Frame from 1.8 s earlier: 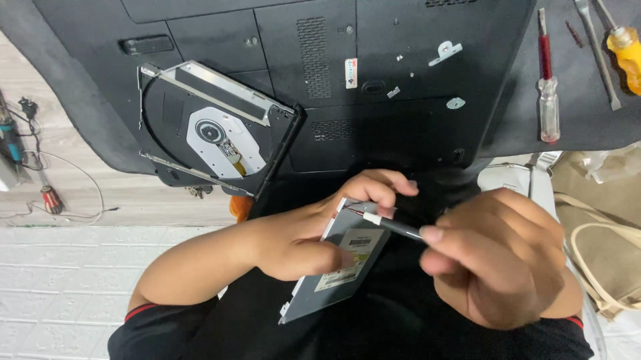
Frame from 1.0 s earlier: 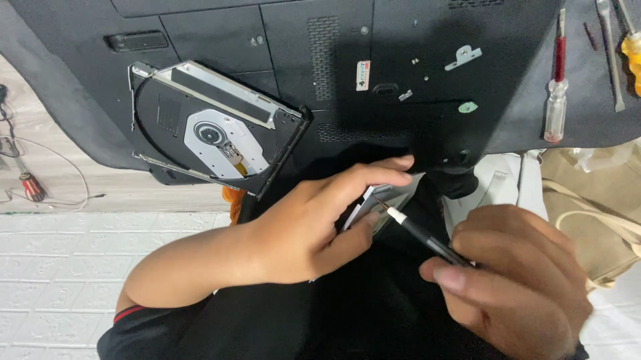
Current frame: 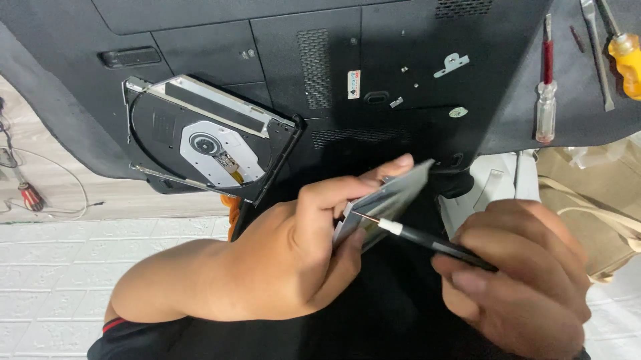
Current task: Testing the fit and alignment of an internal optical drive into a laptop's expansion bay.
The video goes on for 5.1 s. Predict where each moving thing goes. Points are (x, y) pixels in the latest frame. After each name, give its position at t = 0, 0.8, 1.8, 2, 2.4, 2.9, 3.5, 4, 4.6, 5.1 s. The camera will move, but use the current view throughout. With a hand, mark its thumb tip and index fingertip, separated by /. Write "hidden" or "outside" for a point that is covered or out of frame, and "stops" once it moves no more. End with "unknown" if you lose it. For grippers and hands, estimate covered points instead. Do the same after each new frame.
black precision screwdriver with blue cap: (441, 246) (438, 262) (449, 252) (445, 254) (431, 261) (444, 257) (439, 267) (437, 270) (444, 270) (441, 285)
left hand: (366, 237)/(367, 185) (360, 235)/(373, 191) (365, 234)/(365, 198) (359, 225)/(361, 198) (354, 223)/(362, 212) (357, 225)/(362, 214) (360, 227)/(362, 214) (357, 228)/(366, 221) (368, 234)/(364, 230) (363, 234)/(366, 229)
right hand: (435, 262)/(471, 276) (449, 306)/(463, 285) (456, 287)/(487, 287) (444, 269)/(478, 296) (446, 295)/(457, 324) (451, 283)/(502, 285) (455, 313)/(496, 315) (452, 305)/(474, 299) (463, 291)/(471, 285) (431, 314)/(480, 330)

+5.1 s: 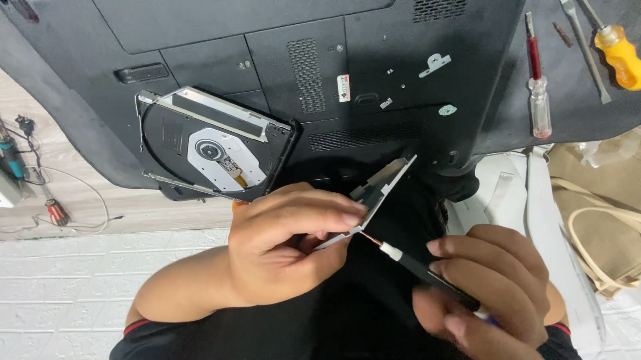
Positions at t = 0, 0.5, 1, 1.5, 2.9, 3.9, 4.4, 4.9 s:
silver optical drive cover plate with label: (369, 203) (366, 202) (367, 202) (367, 203) (372, 221) (358, 218) (388, 217) (381, 229)
black precision screwdriver with blue cap: (429, 276) (425, 277) (423, 276) (428, 269) (403, 276) (372, 231) (509, 226) (472, 221)
left hand: (352, 229)/(351, 223) (347, 229)/(351, 221) (348, 231)/(348, 226) (348, 233)/(350, 227) (357, 239)/(365, 228) (347, 229)/(386, 190) (366, 236)/(380, 218) (370, 246)/(385, 213)
right hand: (420, 305)/(466, 319) (430, 298)/(457, 312) (435, 304)/(451, 318) (436, 275)/(453, 297) (398, 238)/(384, 223) (414, 188)/(396, 176) (452, 224)/(453, 193) (410, 215)/(403, 211)

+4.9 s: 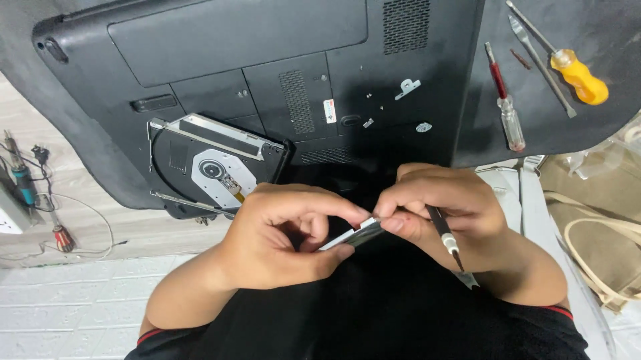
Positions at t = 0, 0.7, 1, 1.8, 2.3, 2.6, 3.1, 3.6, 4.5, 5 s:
silver optical drive cover plate with label: (361, 232) (364, 286) (405, 295) (289, 255) (303, 232) (300, 224) (304, 223) (307, 225) (301, 264) (311, 261)
black precision screwdriver with blue cap: (438, 220) (453, 275) (489, 251) (418, 229) (412, 195) (393, 190) (394, 188) (397, 190) (399, 203) (401, 217)
left hand: (353, 249)/(363, 216) (355, 349)/(381, 281) outside/(419, 245) (266, 259)/(288, 207) (276, 201)/(334, 170) (275, 191)/(291, 176) (282, 186)/(306, 162) (288, 190)/(302, 170) (318, 245)/(309, 212) (339, 265)/(323, 222)
right hand: (384, 217)/(379, 215) (414, 269)/(402, 276) (446, 259)/(450, 275) (404, 241)/(410, 226) (404, 200)/(403, 188) (388, 197)/(386, 185) (370, 189)/(382, 182) (377, 188)/(388, 184) (409, 211)/(405, 207) (382, 223)/(396, 210)

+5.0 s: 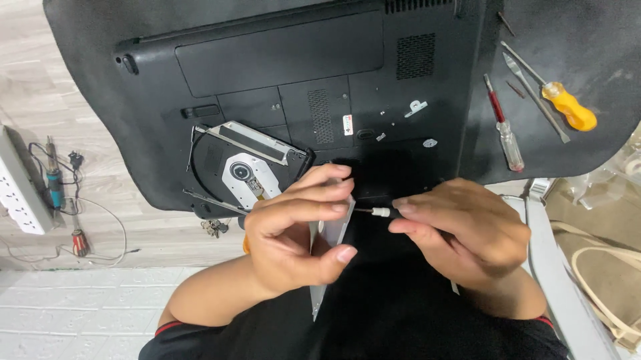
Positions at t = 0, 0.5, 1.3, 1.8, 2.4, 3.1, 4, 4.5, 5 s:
silver optical drive cover plate with label: (329, 245) (331, 245) (326, 257) (326, 256) (326, 253) (321, 269) (319, 269) (310, 261) (320, 262)
black precision screwdriver with blue cap: (409, 214) (404, 229) (424, 245) (421, 252) (424, 250) (488, 274) (479, 233) (475, 213) (457, 225)
left hand: (353, 251)/(341, 211) (363, 257)/(347, 225) (356, 271)/(354, 242) (351, 260)/(347, 232) (344, 255)/(349, 227) (346, 247)/(356, 221) (352, 243)/(365, 220) (360, 227)/(371, 232) (360, 221)/(381, 232)
right hand: (392, 220)/(405, 206) (406, 221)/(386, 223) (439, 278)/(425, 262) (426, 270)/(443, 269) (420, 276)/(455, 280) (493, 301)/(559, 308) (401, 227)/(384, 218) (386, 232)/(391, 235) (400, 267)/(399, 241)

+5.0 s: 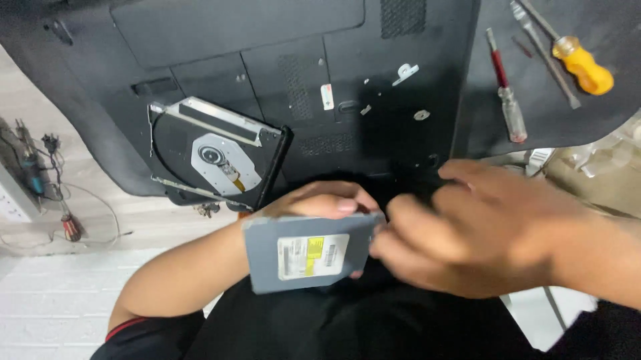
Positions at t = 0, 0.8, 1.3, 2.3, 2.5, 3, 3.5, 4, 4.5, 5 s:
silver optical drive cover plate with label: (311, 254) (327, 286) (324, 288) (370, 288) (376, 282) (377, 269) (379, 298) (363, 318) (377, 290) (366, 305)
black precision screwdriver with blue cap: (461, 217) (426, 241) (480, 169) (476, 253) (471, 262) (455, 277) (430, 286) (477, 269) (451, 275) (434, 268)
left hand: (353, 209)/(376, 218) (353, 252)/(350, 220) (358, 265)/(374, 215) (399, 332)/(413, 213) (415, 336)/(415, 226) (423, 330)/(421, 254) (412, 333)/(416, 249) (382, 318)/(409, 213) (410, 322)/(408, 228) (395, 295)/(421, 225)
right hand: (396, 259)/(396, 231) (384, 217)/(380, 209) (374, 228)/(364, 223) (405, 258)/(407, 239) (398, 268)/(402, 250) (412, 282)/(421, 274) (408, 295)/(406, 275) (408, 244)/(418, 236) (408, 271)/(400, 252) (411, 246)/(396, 268)

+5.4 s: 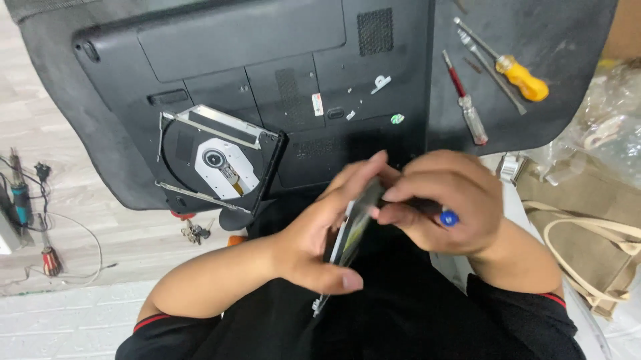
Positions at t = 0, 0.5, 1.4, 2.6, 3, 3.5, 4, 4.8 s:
silver optical drive cover plate with label: (351, 240) (341, 214) (340, 250) (268, 185) (121, 153) (136, 153) (261, 136) (415, 166)
black precision screwdriver with blue cap: (441, 214) (417, 176) (421, 224) (474, 140) (480, 155) (545, 121) (473, 133) (462, 207)
left hand: (355, 279)/(380, 162) (373, 249)/(359, 119) (362, 264)/(394, 169) (205, 157)/(309, 92) (114, 121)/(195, 60) (137, 117)/(170, 45) (202, 125)/(190, 56) (263, 217)/(142, 159)
right hand: (378, 209)/(391, 190) (346, 182)/(357, 171) (407, 171)/(371, 176) (421, 118)/(431, 118) (434, 134)/(443, 133) (508, 96)/(508, 99) (424, 124)/(422, 82) (454, 199)/(449, 160)

